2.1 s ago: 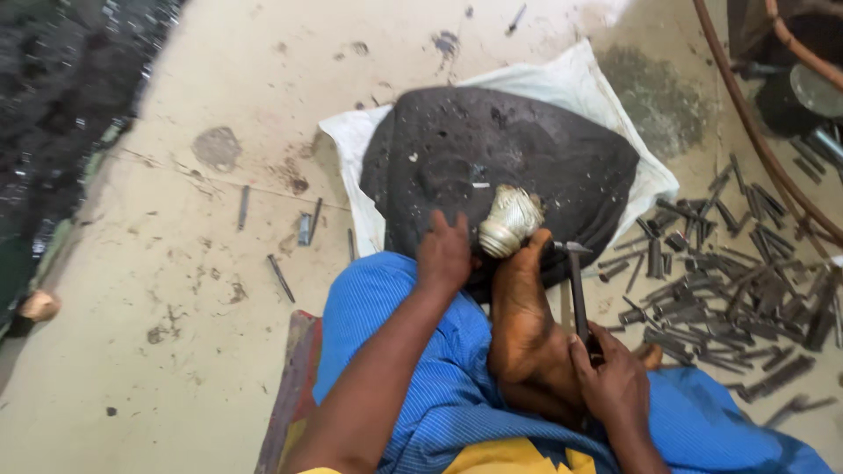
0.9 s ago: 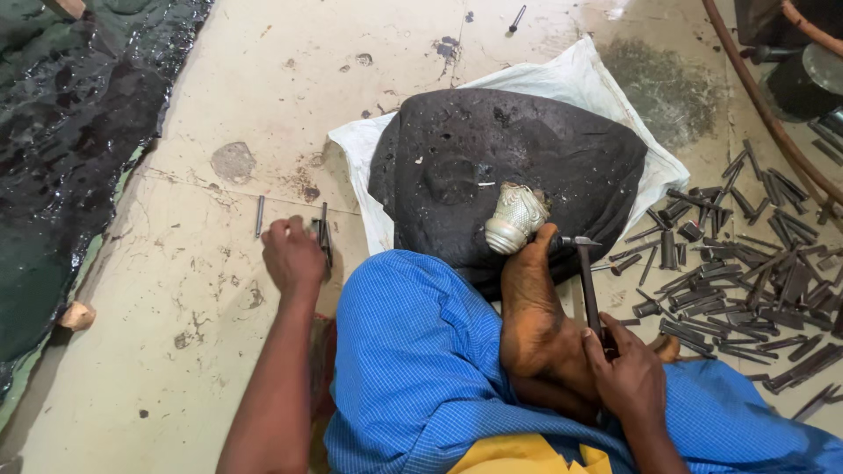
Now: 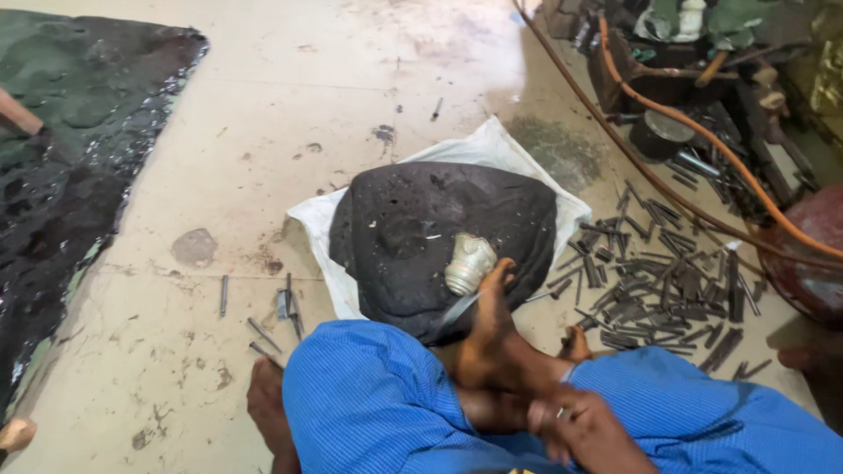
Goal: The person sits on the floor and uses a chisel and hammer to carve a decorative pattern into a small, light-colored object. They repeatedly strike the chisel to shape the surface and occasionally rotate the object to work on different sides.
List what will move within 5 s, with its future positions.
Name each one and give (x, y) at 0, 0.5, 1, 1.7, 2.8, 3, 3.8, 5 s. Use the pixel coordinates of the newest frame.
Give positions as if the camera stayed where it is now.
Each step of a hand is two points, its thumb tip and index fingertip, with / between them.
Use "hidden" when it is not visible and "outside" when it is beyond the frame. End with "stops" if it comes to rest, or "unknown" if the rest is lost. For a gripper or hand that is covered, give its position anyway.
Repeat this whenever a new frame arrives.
small silvery carved ornament: (469, 263) (469, 263) (469, 263) (469, 263) (468, 266) (469, 270) (468, 281) (498, 261)
dark-handled hammer: (494, 358) (442, 449) stops
white woven sack: (440, 224) (440, 224) (440, 224) (440, 224) (456, 214) (458, 217) (454, 226) (440, 214)
left hand: (284, 372)/(276, 367) (359, 340)/(326, 315) (351, 343)/(327, 325) (345, 342)/(328, 327) (338, 233)/(310, 198) (334, 208)/(305, 184) (330, 213)/(320, 234) (349, 262)/(342, 276)
right hand: (534, 409)/(531, 420) (511, 334)/(521, 344) (474, 385)/(486, 388) (534, 291)/(556, 254) (455, 261)/(495, 233) (466, 260)/(487, 227) (492, 243)/(513, 224) (490, 282)/(501, 232)

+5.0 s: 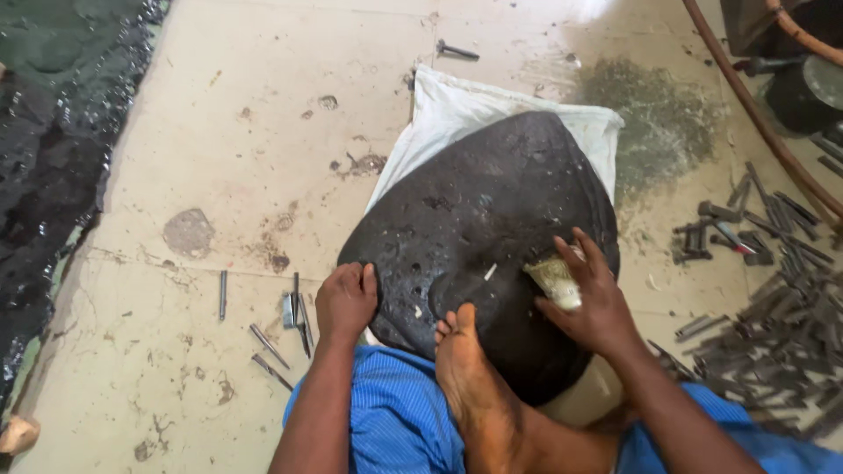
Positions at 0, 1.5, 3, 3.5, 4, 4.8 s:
small silvery carved ornament: (557, 282) (480, 274) (463, 294) stops
slim steel chisel: (269, 346) (269, 346) (269, 346) (269, 346) (312, 321) (390, 276)
large dark stone slab: (485, 250) (488, 247) (497, 235) stops
left hand: (367, 266)/(359, 280) (381, 266)/(375, 275) (370, 265)/(362, 270) (354, 401)/(342, 388) (276, 327)/(251, 330) (395, 273)/(388, 262)
right hand: (544, 312)/(566, 246) (478, 265)/(488, 258) (498, 452)/(497, 398) (512, 448)/(512, 378) (511, 430)/(512, 383) (509, 444)/(518, 413)

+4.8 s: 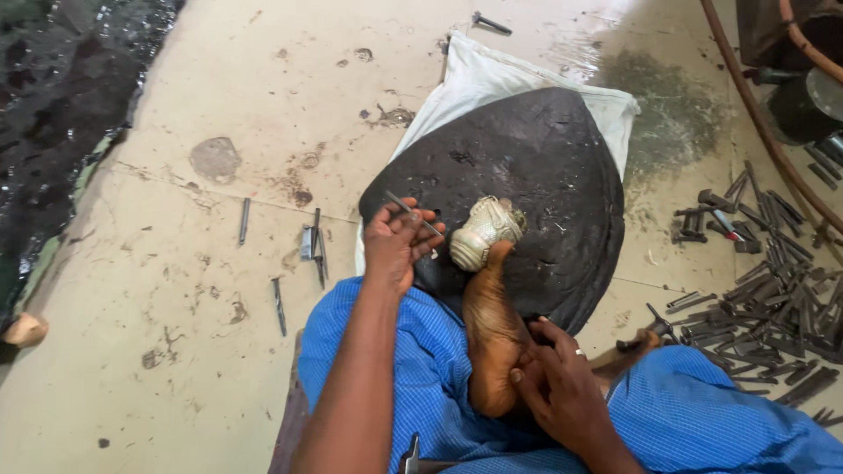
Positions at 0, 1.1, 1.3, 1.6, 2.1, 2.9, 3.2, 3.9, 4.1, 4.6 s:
dark-handled hammer: (428, 462) (467, 467) outside (601, 383) (602, 237) (515, 239) (527, 240) (601, 212) (574, 215) (590, 200)
slim steel chisel: (414, 215) (415, 201) (442, 206) (460, 209) (477, 211) (482, 211) (481, 211) (474, 206) (477, 208) (483, 208)
left hand: (419, 210)/(412, 202) (432, 205)/(428, 195) (456, 211)/(454, 206) (461, 212)/(464, 211) (473, 217)/(471, 213) (477, 222)/(474, 214) (478, 220)/(476, 212) (471, 216)/(468, 213) (472, 218)/(470, 213) (476, 219)/(475, 215)
right hand: (513, 373)/(525, 346) outside/(513, 447) outside/(539, 450) (618, 416)/(621, 403) (654, 308)/(647, 274) (610, 322)/(600, 268) (616, 312)/(602, 286) (694, 315)/(706, 255) (676, 316)/(680, 251) (656, 312)/(660, 259)

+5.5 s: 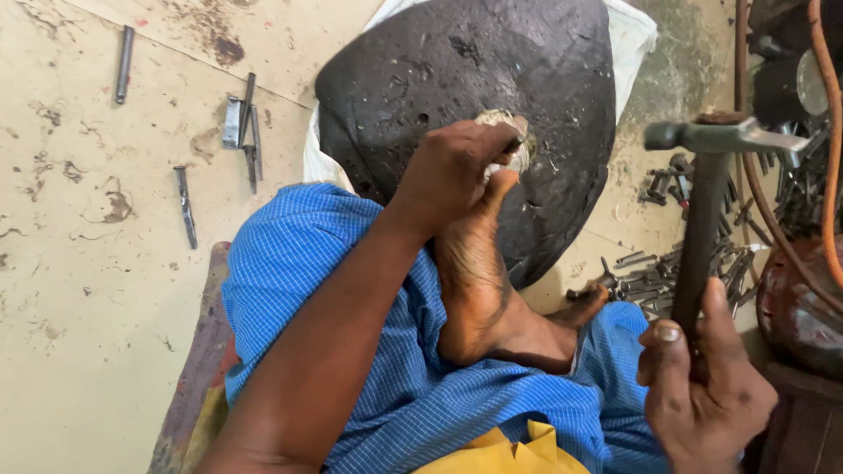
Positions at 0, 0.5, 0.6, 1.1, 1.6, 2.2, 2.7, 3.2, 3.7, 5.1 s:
small silvery carved ornament: (501, 142) (501, 142) (501, 142) (501, 142) (501, 142) (482, 146) (476, 150) (490, 148) stops
dark-handled hammer: (702, 230) (670, 234) (678, 235) (773, 278) (730, 223) (529, 64) (522, 58) (652, 142) (610, 148) (735, 202)
slim steel chisel: (514, 141) (518, 150) (519, 150) (519, 152) (464, 103) (450, 108) (430, 90) (479, 117) (487, 123) (502, 141)
left hand: (498, 161)/(512, 137) (503, 166)/(517, 141) (502, 165)/(519, 143) (511, 167)/(518, 150) (454, 128)/(469, 110) (450, 126)/(450, 106) (444, 95)/(438, 99) (471, 133)/(474, 124) (482, 135)/(491, 107) (492, 159)/(498, 133)
right hand: (669, 328)/(711, 281) (651, 335)/(684, 290) (655, 331)/(690, 285) (637, 323)/(644, 316) (633, 268)/(645, 250) (513, 126)/(514, 109) (514, 115)/(519, 98) (677, 239)/(694, 182) (658, 263)/(660, 198) (709, 319)/(746, 264)

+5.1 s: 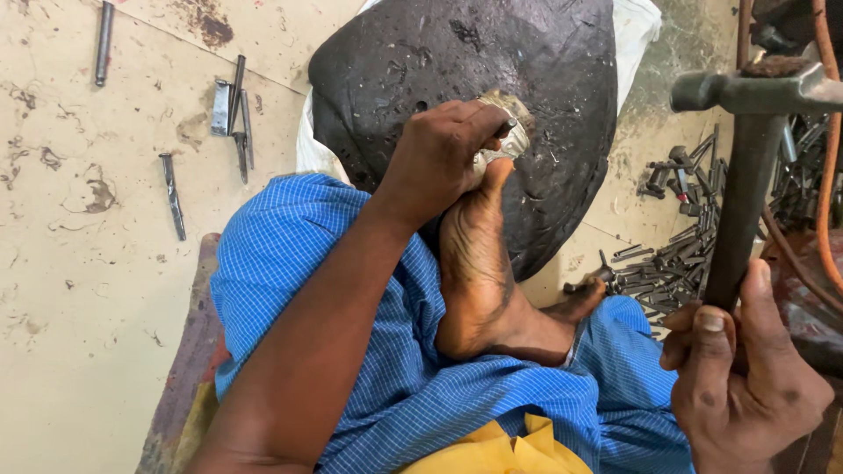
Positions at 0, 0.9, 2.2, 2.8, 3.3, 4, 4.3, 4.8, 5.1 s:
dark-handled hammer: (744, 198) (790, 266) (517, 16) (525, 27) (636, 199) (564, 264) (569, 288) (539, 260) (591, 269)
slim steel chisel: (503, 130) (466, 91) (445, 116) (444, 126) (433, 110) (367, 87) (411, 99) (375, 78) (456, 119)
left hand: (493, 149)/(500, 123) (459, 101)/(469, 95) (457, 130)/(456, 132) (453, 130)/(453, 132) (447, 120)/(449, 120) (383, 82)/(390, 84) (428, 106)/(430, 106) (393, 84)/(391, 65) (481, 133)/(482, 123)
right hand: (713, 316)/(752, 261) (699, 299)/(723, 282) (499, 101)/(504, 84) (507, 102)/(518, 80) (606, 231)/(599, 226) (547, 309)/(556, 268) (549, 227)/(579, 177) (527, 301)/(554, 267) (597, 305)/(585, 289)

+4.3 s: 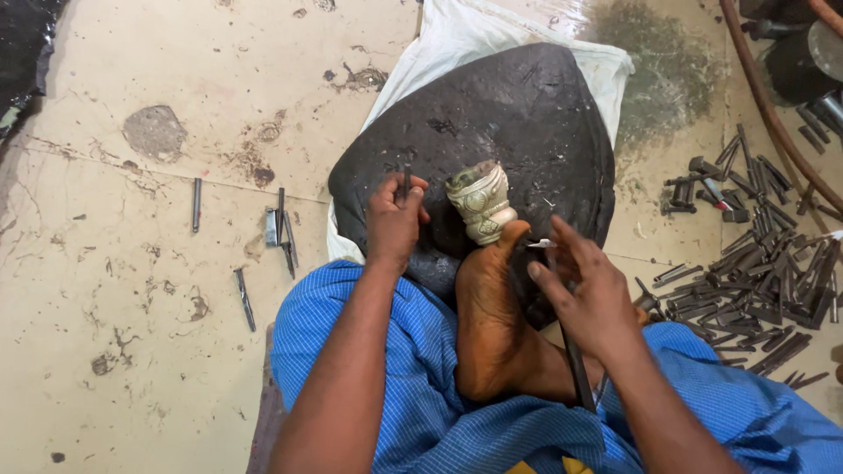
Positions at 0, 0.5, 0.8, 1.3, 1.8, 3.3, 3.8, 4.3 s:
dark-handled hammer: (566, 323) (560, 299) (609, 300) (625, 304) (655, 264) (570, 250) (609, 248) (739, 258)
slim steel chisel: (406, 187) (374, 179) (428, 200) (503, 190) (505, 188) (511, 203) (510, 199) (485, 149)
left hand: (420, 189)/(423, 188) (388, 180)/(385, 167) (452, 205)/(449, 197) (510, 200)/(504, 179) (514, 198)/(504, 188) (523, 213)/(523, 192) (521, 216)/(511, 204) (493, 163)/(496, 157)
right hand: (533, 270)/(552, 220) (553, 341)/(576, 304) (619, 335)/(609, 320) (622, 372)/(626, 340) (657, 348)/(674, 300) (601, 339)/(612, 294) (622, 333)/(640, 296) (691, 343)/(733, 301)

